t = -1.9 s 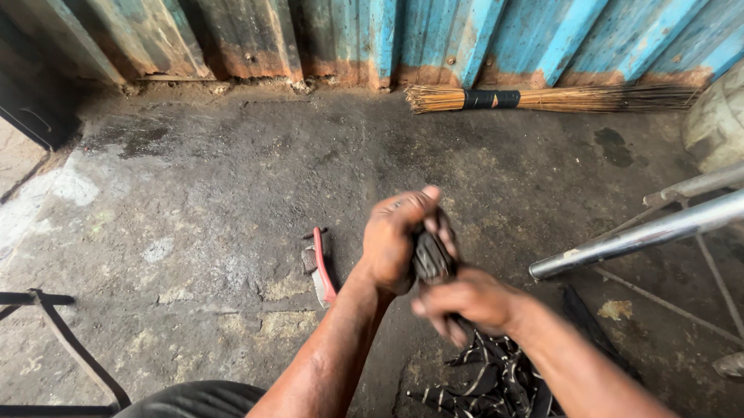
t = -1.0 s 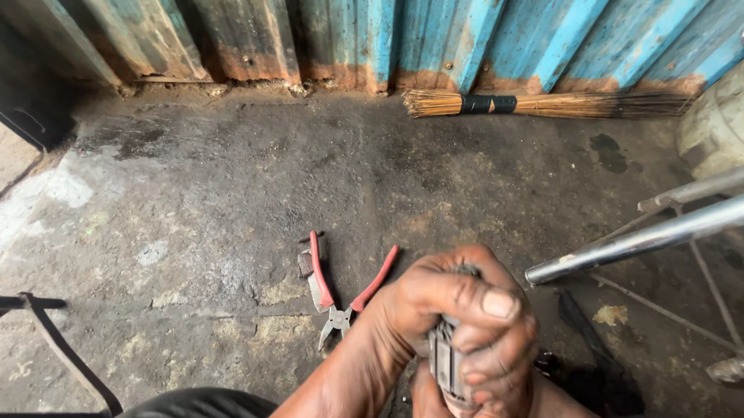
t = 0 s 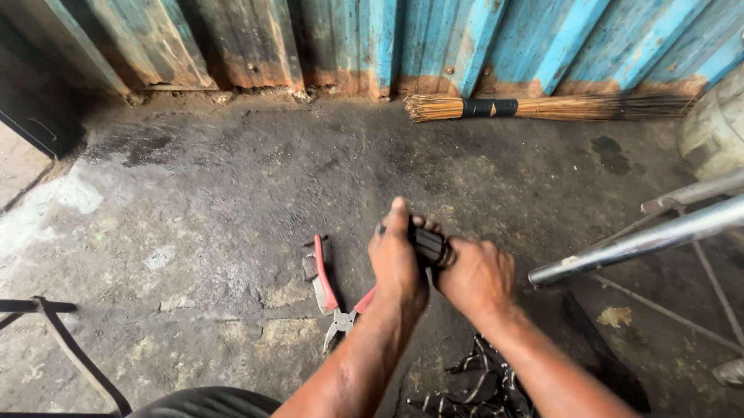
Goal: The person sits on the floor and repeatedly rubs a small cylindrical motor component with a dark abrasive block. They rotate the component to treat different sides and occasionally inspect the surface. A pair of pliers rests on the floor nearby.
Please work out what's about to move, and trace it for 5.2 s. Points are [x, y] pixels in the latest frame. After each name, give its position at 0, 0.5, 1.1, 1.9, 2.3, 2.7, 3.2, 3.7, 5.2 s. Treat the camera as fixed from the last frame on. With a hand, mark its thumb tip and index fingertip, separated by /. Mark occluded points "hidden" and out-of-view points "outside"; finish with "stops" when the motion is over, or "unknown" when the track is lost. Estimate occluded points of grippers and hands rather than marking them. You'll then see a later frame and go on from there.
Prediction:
small cylindrical motor armature: [424, 245] [447, 328] [417, 277] [431, 251] [425, 269] [427, 263] [420, 250] [432, 281] [430, 264]
left hand: [400, 196]/[415, 215] [457, 269]/[446, 316] [421, 213]/[417, 256] [410, 198]/[424, 224] [424, 207]/[428, 241] [408, 208]/[420, 222] [398, 205]/[406, 227] [442, 224]/[444, 261] [426, 214]/[435, 236]
right hand: [428, 251]/[438, 257] [466, 363]/[459, 372] [431, 339]/[431, 350] [429, 270]/[437, 267] [419, 312]/[429, 322] [429, 303]/[433, 311] [438, 269]/[443, 275] [444, 339]/[451, 356] [426, 312]/[432, 319]

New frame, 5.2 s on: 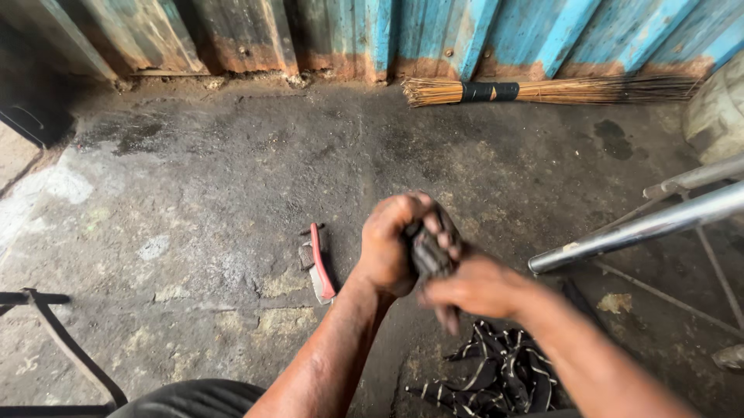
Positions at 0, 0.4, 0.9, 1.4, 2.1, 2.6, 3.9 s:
small cylindrical motor armature: [429, 253] [425, 236] [432, 300] [423, 257] [427, 251] [417, 236] [439, 240]
left hand: [425, 202]/[435, 224] [396, 191]/[412, 201] [449, 246]/[437, 287] [412, 192]/[421, 215] [409, 199]/[419, 212] [380, 185]/[399, 206] [420, 179]/[434, 213]
right hand: [425, 303]/[431, 309] [430, 249]/[435, 253] [452, 354]/[458, 379] [417, 303]/[433, 319] [434, 294]/[435, 300] [442, 251]/[448, 253] [437, 257]/[450, 266]

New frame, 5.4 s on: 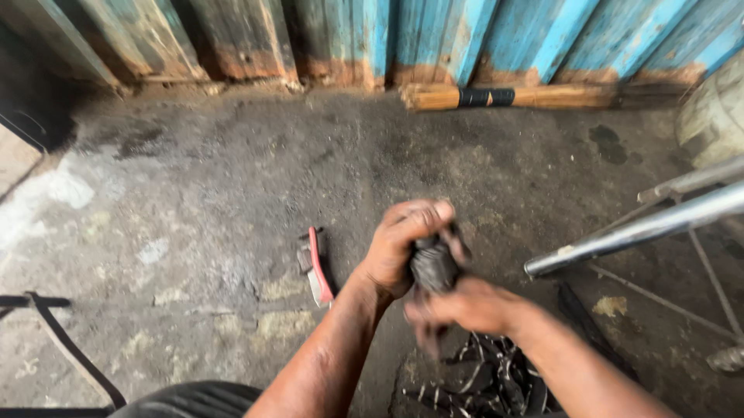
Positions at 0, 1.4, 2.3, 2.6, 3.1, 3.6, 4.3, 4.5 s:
small cylindrical motor armature: [431, 264] [430, 292] [423, 258] [413, 245] [426, 243] [435, 280] [393, 235] [398, 235]
left hand: [438, 205]/[443, 232] [433, 231]/[434, 268] [420, 195]/[433, 223] [391, 201]/[409, 219] [410, 193]/[421, 214] [435, 231]/[445, 259] [367, 202]/[383, 211] [374, 201]/[389, 209]
right hand: [415, 310]/[421, 323] [459, 380]/[458, 399] [408, 309]/[414, 322] [423, 278]/[427, 285] [419, 288]/[431, 302] [454, 333]/[465, 350] [410, 276]/[443, 235] [412, 256]/[428, 237]

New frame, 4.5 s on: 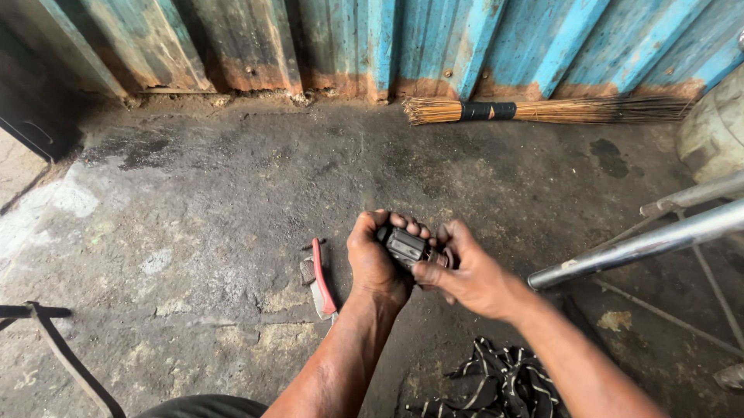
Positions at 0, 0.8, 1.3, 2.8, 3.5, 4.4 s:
small cylindrical motor armature: [405, 246] [394, 240] [386, 235] [391, 245] [384, 241] [377, 238]
dark abrasive piece: [448, 258] [436, 262] [429, 256] [435, 275] [417, 268] [429, 260]
left hand: [381, 211]/[396, 220] [366, 211]/[382, 215] [361, 206]/[374, 209] [371, 206]/[386, 216] [364, 210]/[377, 216] [359, 211]/[373, 206]
right hand: [419, 267]/[434, 248] [437, 244]/[434, 230] [419, 277]/[428, 250] [426, 280]/[437, 279] [419, 245]/[425, 258] [409, 258]/[423, 254]

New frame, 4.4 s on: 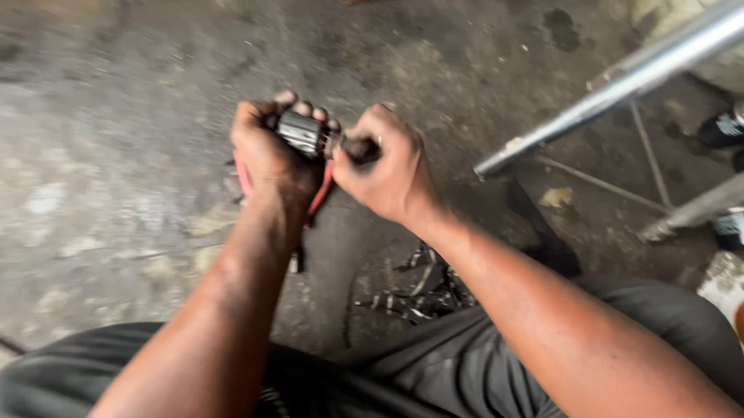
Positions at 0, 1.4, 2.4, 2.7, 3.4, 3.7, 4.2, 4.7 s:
small cylindrical motor armature: [300, 132] [320, 143] [313, 130] [338, 137] [349, 149] [348, 167] [342, 140] [350, 133]
dark abrasive piece: [360, 150] [377, 165] [375, 127] [377, 166] [375, 174] [375, 177] [374, 182] hidden
left hand: [271, 99]/[289, 93] [287, 97]/[300, 93] [277, 89]/[287, 84] [305, 95]/[316, 85] [314, 99]/[338, 119] [350, 105]/[362, 135] [302, 91]/[318, 111] [318, 84]/[333, 111]
right hand: [337, 150]/[353, 144] [358, 153]/[367, 153] [355, 153]/[365, 118] [357, 179]/[371, 161] [375, 162]/[384, 164] [356, 234]/[379, 241] [388, 179]/[390, 177] [368, 170]/[375, 145]

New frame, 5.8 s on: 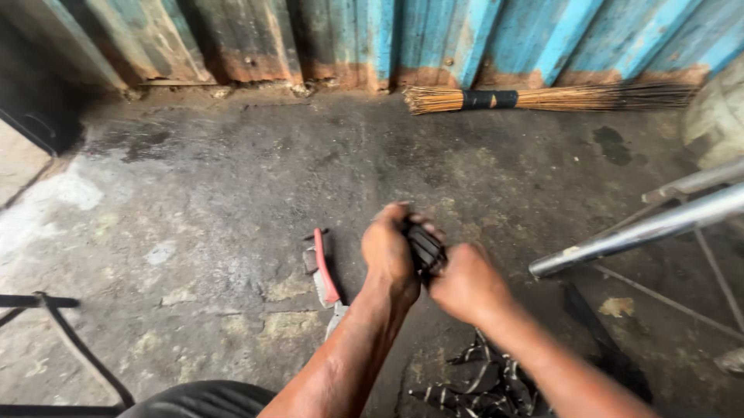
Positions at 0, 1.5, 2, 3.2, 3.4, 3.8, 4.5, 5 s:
small cylindrical motor armature: [423, 246] [419, 251] [408, 240] [441, 306] [421, 261] [432, 253] [402, 230] [428, 243]
left hand: [406, 206]/[414, 207] [403, 193]/[413, 219] [390, 189]/[404, 209] [461, 233]/[444, 282] [429, 200]/[430, 239] [423, 202]/[432, 212] [367, 180]/[388, 203] [416, 191]/[423, 212]
right hand: [435, 276]/[438, 280] [422, 285]/[432, 292] [439, 262]/[443, 270] [419, 325]/[439, 317] [417, 312]/[437, 319] [423, 292]/[432, 301] [420, 275]/[440, 234] [421, 268]/[432, 277]

